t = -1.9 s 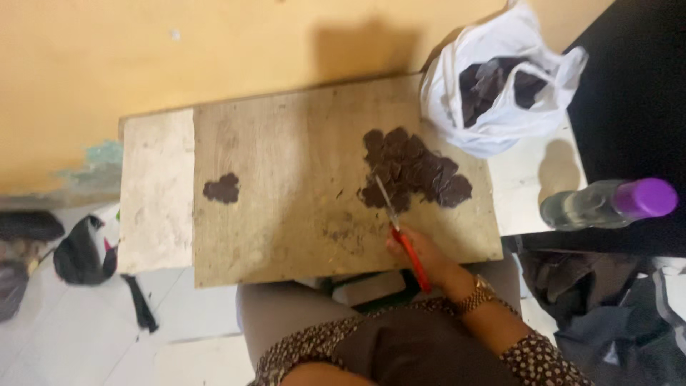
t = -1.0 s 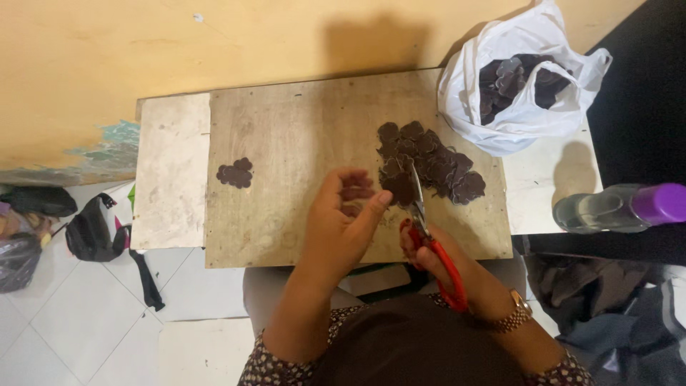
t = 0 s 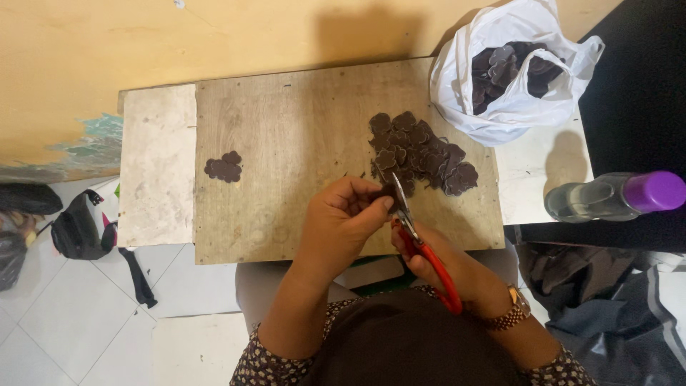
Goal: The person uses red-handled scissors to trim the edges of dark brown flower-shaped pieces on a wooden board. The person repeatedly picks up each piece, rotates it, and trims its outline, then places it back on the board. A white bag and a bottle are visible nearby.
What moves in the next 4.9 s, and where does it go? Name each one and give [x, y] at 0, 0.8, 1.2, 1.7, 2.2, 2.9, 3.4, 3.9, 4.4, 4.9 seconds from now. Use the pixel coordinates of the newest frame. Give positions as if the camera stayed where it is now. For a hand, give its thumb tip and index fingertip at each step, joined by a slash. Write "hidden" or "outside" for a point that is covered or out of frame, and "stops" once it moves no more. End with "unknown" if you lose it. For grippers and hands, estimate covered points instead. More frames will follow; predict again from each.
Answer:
right hand: [413, 261]/[396, 247] [415, 266]/[386, 232] [412, 263]/[385, 232] [413, 260]/[391, 240] [421, 262]/[397, 253] [410, 270]/[390, 242] [412, 266]/[392, 243] [423, 262]/[389, 243] [420, 258]/[399, 244] [414, 259]/[396, 244]

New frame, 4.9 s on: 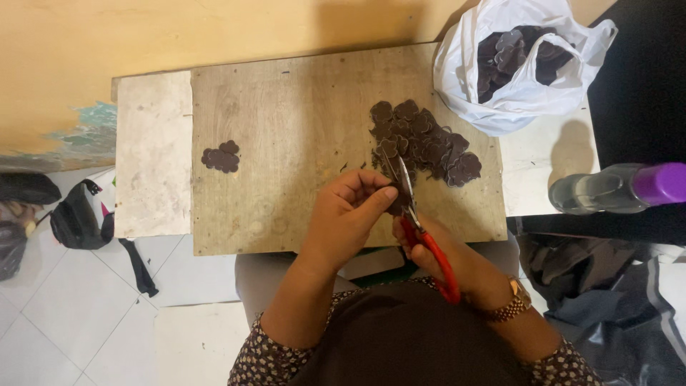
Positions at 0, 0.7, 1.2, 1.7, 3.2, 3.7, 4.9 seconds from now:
red-handled scissors: [415, 223] [414, 220] [413, 219] [413, 219] [408, 220] [410, 216] [452, 194]
dark brown flower-shaped piece: [396, 198] [394, 196] [394, 193] [389, 194] [372, 187] [366, 173] hidden
left hand: [389, 191]/[390, 188] [389, 188]/[391, 186] [386, 183]/[388, 181] [384, 184]/[385, 181] [366, 179]/[367, 176] [373, 181]/[369, 164] [295, 164]/[247, 143]
right hand: [415, 252]/[397, 235] [412, 240]/[397, 239] [407, 235]/[400, 240] [405, 236]/[401, 243] [401, 230]/[401, 245] [403, 231]/[399, 241] [451, 185]/[432, 205]

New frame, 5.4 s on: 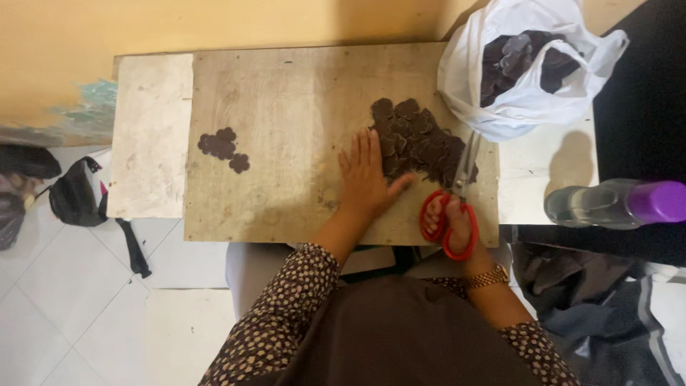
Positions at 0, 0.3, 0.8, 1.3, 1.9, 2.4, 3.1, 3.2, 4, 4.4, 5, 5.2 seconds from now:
red-handled scissors: [456, 198] [455, 196] [452, 160] [473, 141] [479, 152] [474, 154] [392, 209] [392, 207] [395, 199] stops
dark brown flower-shaped piece: hidden [383, 151] [385, 120] [389, 136] [378, 155] [386, 165] [358, 146] [359, 145] [371, 144] stops
left hand: [414, 169]/[372, 124] [397, 150]/[379, 126] [373, 125]/[375, 107] [359, 154]/[352, 121] [358, 164]/[369, 138] [376, 175]/[379, 156] [359, 154]/[354, 145] [360, 155]/[355, 146] [373, 151]/[368, 149] stops
right hand: [453, 189]/[434, 208] [447, 190]/[434, 209] [416, 165]/[423, 175] [406, 144]/[430, 146] [423, 160]/[433, 164] [410, 167]/[434, 168] [366, 231]/[371, 225] [366, 229]/[373, 223] [383, 209]/[376, 219] [382, 213]/[373, 219] [385, 210]/[376, 222] [384, 211]/[379, 224]

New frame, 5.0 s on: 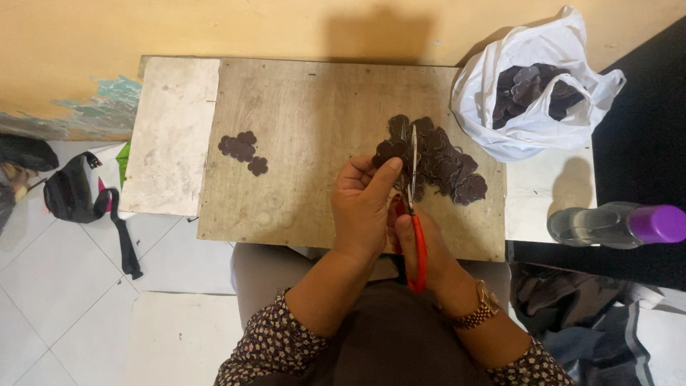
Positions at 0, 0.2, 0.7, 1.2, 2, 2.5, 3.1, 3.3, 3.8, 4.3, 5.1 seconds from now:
red-handled scissors: [411, 209] [409, 208] [412, 209] [411, 211] [406, 216] [408, 218] [407, 220] [406, 223] [403, 227] [400, 227] [397, 229]
dark brown flower-shaped piece: [391, 154] [389, 154] [388, 154] [386, 157] [380, 162] [383, 169] [380, 171] [378, 174] [376, 180] [372, 180] [370, 183]
left hand: [392, 162]/[388, 161] [390, 162]/[386, 161] [389, 162]/[383, 158] [387, 163]/[381, 160] [380, 169]/[376, 162] [386, 175]/[381, 168] [382, 180]/[378, 171] [377, 183]/[370, 166] [376, 188]/[359, 172] [374, 188]/[352, 173] [373, 192]/[352, 176]
right hand: [403, 218]/[389, 230] [403, 219]/[392, 233] [403, 218]/[393, 230] [404, 221]/[397, 234] [399, 225]/[398, 240] [401, 236]/[398, 239] [405, 239]/[399, 242] [403, 242]/[399, 247] [402, 250]/[396, 247] [399, 249]/[394, 249] [389, 255]/[390, 247]

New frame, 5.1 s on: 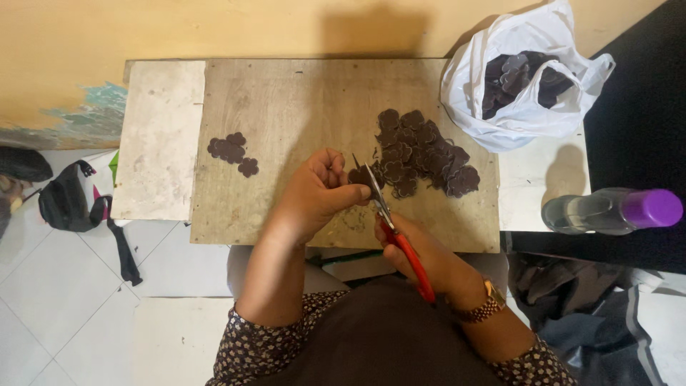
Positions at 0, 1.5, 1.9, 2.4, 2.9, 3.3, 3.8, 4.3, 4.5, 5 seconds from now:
red-handled scissors: [390, 225] [393, 226] [393, 225] [397, 223] [396, 226] [396, 225] [398, 224] [403, 223] [402, 223] [408, 223]
dark brown flower-shaped piece: [361, 180] [367, 182] [366, 181] [373, 181] [368, 185] [368, 184] [374, 184] [378, 180] [376, 183] [386, 187]
left hand: [364, 189]/[343, 174] [367, 188]/[361, 182] [368, 186]/[361, 181] [375, 187]/[371, 183] [371, 191]/[364, 187] [371, 190]/[365, 184] [378, 191]/[377, 186] [378, 185]/[381, 183] [378, 190]/[381, 186] [387, 192]/[390, 189]
right hand: [382, 252]/[384, 243] [392, 251]/[384, 243] [391, 250]/[388, 245] [399, 251]/[371, 222] [398, 256]/[389, 246] [396, 254]/[390, 243] [397, 256]/[371, 212] [407, 249]/[383, 236] [401, 252]/[388, 239] [409, 253]/[384, 226]

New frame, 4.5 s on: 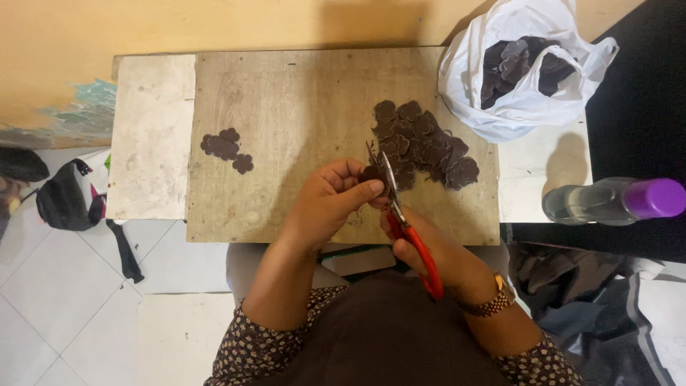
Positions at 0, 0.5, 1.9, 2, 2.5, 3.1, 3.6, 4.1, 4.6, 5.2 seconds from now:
dark brown flower-shaped piece: [373, 178] [383, 181] [388, 186] [388, 184] [386, 183] [383, 181] [381, 181] [374, 181] [369, 183] [361, 183]
left hand: [374, 184]/[378, 181] [384, 186]/[387, 183] [385, 182]/[386, 178] [385, 180]/[387, 176] [382, 178]/[383, 172] [379, 176]/[381, 172] [377, 176]/[379, 170] [369, 175]/[373, 170] [366, 175]/[371, 173] [361, 178]/[368, 176]
right hand: [399, 247]/[386, 233] [407, 248]/[382, 221] [400, 237]/[392, 231] [400, 231]/[392, 230] [403, 236]/[385, 228] [399, 226]/[391, 234] [395, 222]/[392, 236] [393, 221]/[391, 235] [388, 226]/[391, 237] [385, 230]/[391, 238]

